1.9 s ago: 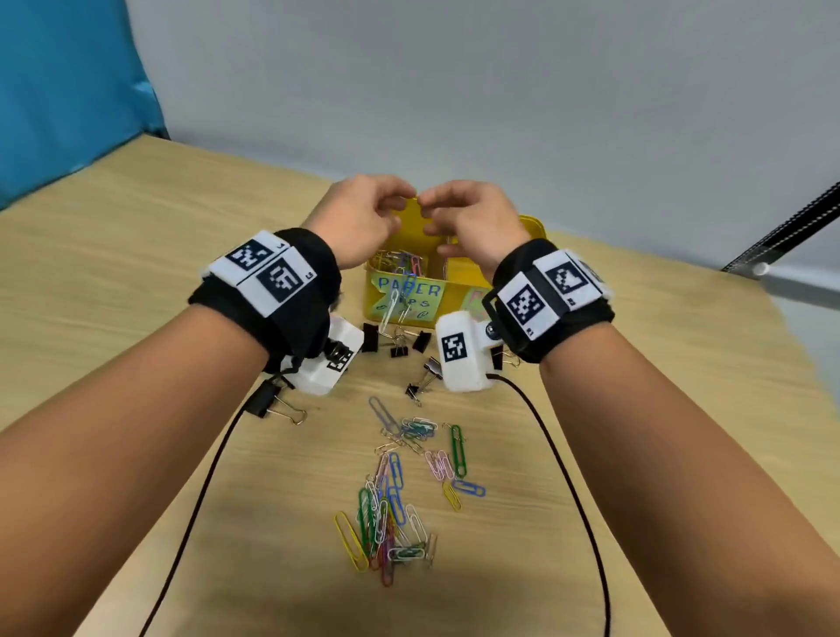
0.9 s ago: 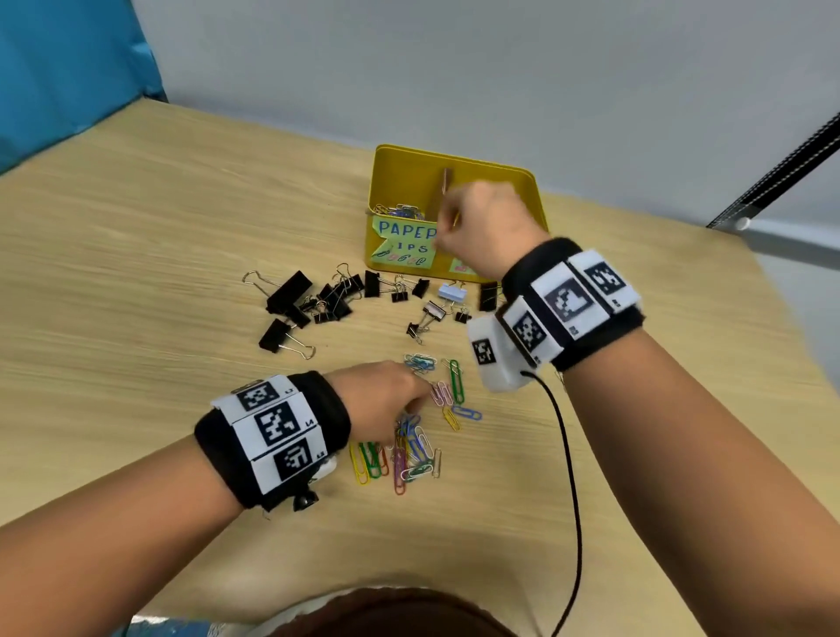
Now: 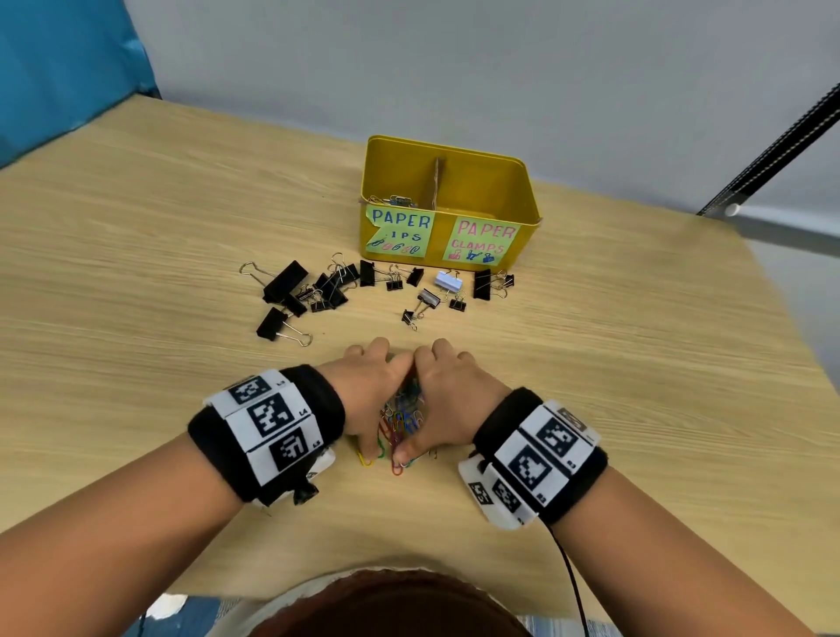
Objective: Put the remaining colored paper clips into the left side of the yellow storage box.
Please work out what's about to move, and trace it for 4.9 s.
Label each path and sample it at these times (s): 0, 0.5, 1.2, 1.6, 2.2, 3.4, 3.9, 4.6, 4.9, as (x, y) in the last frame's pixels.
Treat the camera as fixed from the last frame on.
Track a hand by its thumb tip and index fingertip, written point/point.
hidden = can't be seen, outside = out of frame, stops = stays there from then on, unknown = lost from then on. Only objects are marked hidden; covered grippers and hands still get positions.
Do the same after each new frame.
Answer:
bunch of colored paper clips: (403, 415) (405, 396) (429, 170) (399, 198) (399, 198) (399, 198) hidden hidden hidden
small bunch of colored paper clips: hidden hidden (408, 415) (408, 415) (403, 413) (411, 273) (397, 199) hidden hidden
few yellow and blue paper clips: hidden hidden hidden hidden hidden (419, 405) (419, 405) (415, 419) (439, 432)
few pale paper clips: hidden hidden hidden hidden hidden (371, 423) (371, 423) (387, 414) (377, 419)
left hand: (372, 458)/(408, 367) (384, 390)/(394, 375) (407, 166)/(403, 163) (413, 165)/(397, 161) (397, 469)/(398, 385) (395, 283)/(401, 275) (399, 171)/(397, 164) (386, 438)/(411, 405) (372, 451)/(386, 400)
right hand: (395, 457)/(414, 369) (419, 403)/(411, 384) (443, 163)/(446, 152) (417, 174)/(405, 158) (413, 423)/(397, 385) (423, 282)/(417, 266) (414, 186)/(405, 164) (426, 411)/(406, 406) (427, 466)/(446, 410)

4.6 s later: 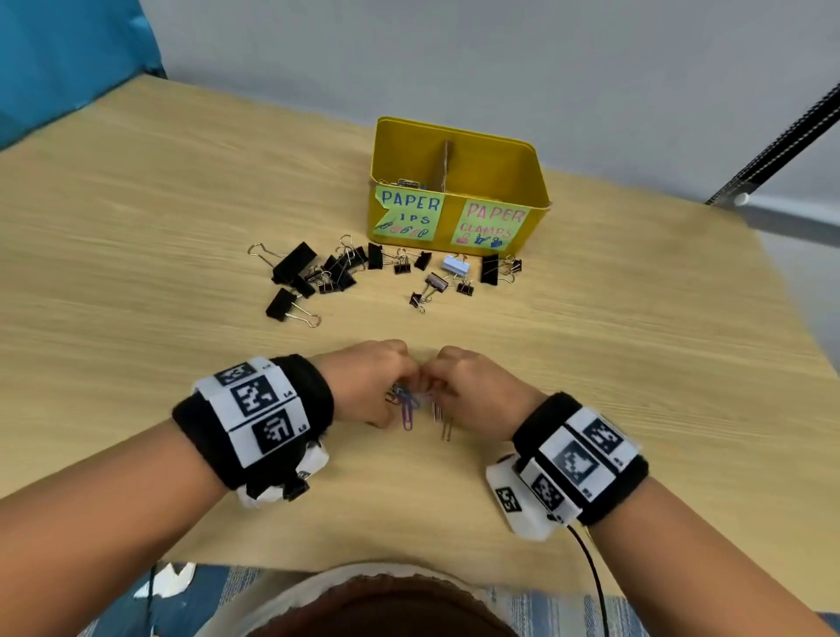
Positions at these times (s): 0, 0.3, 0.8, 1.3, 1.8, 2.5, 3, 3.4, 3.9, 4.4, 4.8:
few yellow and blue paper clips: (423, 401) (446, 413) (415, 404) (409, 392) (454, 365) (405, 380) (408, 376) (443, 345) (433, 366) (425, 386) hidden
left hand: (394, 418)/(418, 386) (381, 430)/(394, 381) (392, 413)/(399, 391) (384, 402)/(390, 397) (372, 352)/(386, 358) (383, 401)/(388, 374) (377, 376)/(370, 383) (374, 355)/(388, 360) (394, 401)/(391, 377) (392, 399)/(399, 385) (399, 391)/(379, 390)
right hand: (434, 392)/(414, 387) (434, 446)/(454, 392) (416, 411)/(412, 383) (430, 388)/(410, 386) (453, 359)/(440, 347) (407, 385)/(409, 374) (412, 382)/(417, 384) (445, 356)/(434, 334) (412, 356)/(443, 370) (406, 404)/(410, 397) (425, 377)/(442, 408)

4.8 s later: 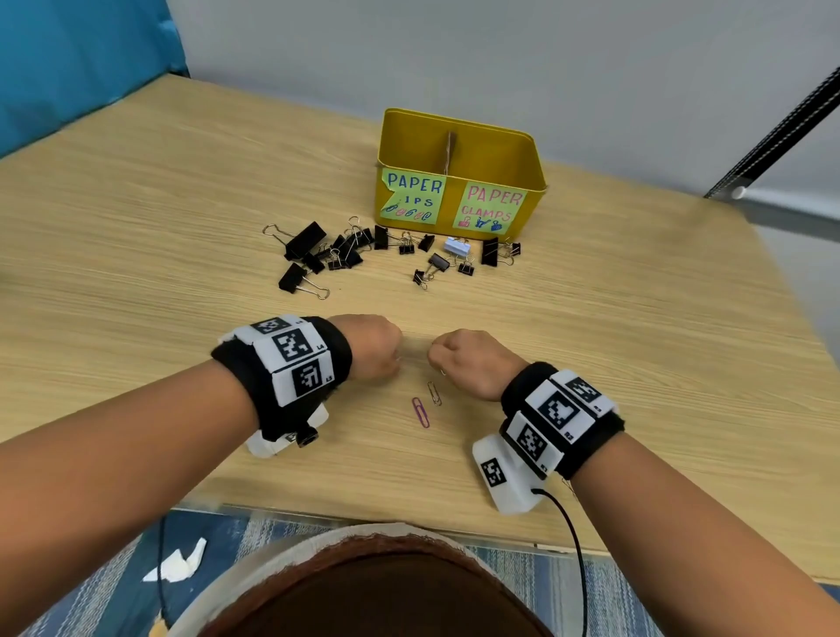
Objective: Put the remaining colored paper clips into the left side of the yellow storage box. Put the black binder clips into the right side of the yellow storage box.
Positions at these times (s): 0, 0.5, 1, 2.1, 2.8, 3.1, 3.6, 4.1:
bunch of black binder clips: (344, 250) (344, 250) (344, 250) (344, 250) (342, 260) (365, 269) (432, 205) (500, 141)
large black binder clip: (304, 240) (304, 240) (304, 240) (304, 240) (322, 264) (318, 268) (304, 234) (482, 119)
left hand: (402, 359)/(384, 360) (393, 322)/(371, 341) (389, 326)/(377, 326) (430, 97)/(426, 113) (328, 299)/(333, 249) (314, 297)/(328, 256) (319, 264)/(321, 224) (485, 145)/(490, 107)
right hand: (427, 344)/(441, 370) (406, 400)/(440, 391) (414, 402)/(424, 405) (432, 88)/(420, 113) (340, 284)/(336, 240) (368, 283)/(347, 265) (423, 223)/(406, 189) (496, 149)/(501, 107)

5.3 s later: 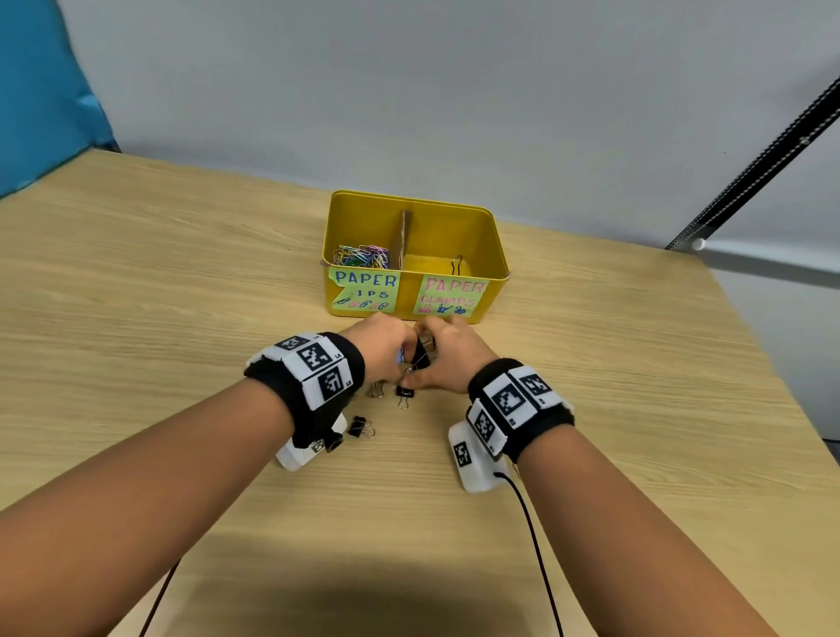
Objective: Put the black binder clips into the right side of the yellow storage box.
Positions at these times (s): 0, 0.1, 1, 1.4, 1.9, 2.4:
bunch of black and pale blue binder clips: (415, 355) (409, 352) (455, 255) (428, 266) stops
small black binder clip: (358, 427) (358, 427) (358, 427) (358, 427) (286, 389) (312, 390)
few small black binder clips: (404, 391) (404, 391) (404, 391) (404, 391) (360, 379) (362, 420)
left hand: (404, 377)/(410, 358) (399, 370)/(409, 355) (448, 235)/(461, 216) (364, 350)/(362, 320) (276, 430)/(293, 371) (307, 403)/(315, 379)
right hand: (402, 388)/(416, 337) (399, 382)/(407, 345) (463, 240)/(457, 209) (413, 377)/(429, 343) (340, 392)/(362, 346) (364, 426)/(345, 405)

